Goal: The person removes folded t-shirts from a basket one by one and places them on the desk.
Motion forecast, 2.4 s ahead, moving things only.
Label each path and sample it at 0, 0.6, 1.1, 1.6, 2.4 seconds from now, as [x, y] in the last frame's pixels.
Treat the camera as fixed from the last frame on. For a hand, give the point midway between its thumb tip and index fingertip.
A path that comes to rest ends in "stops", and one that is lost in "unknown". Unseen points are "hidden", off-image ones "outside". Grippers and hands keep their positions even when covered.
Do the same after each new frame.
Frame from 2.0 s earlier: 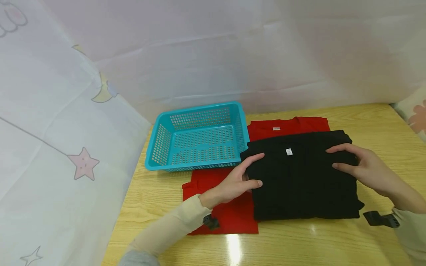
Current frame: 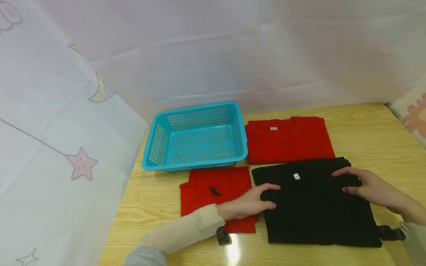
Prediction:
folded black t-shirt: [317, 202] [319, 207] [321, 209] stops
left hand: [284, 198] [287, 204] [287, 208] stops
right hand: [343, 184] [346, 191] [347, 194] stops

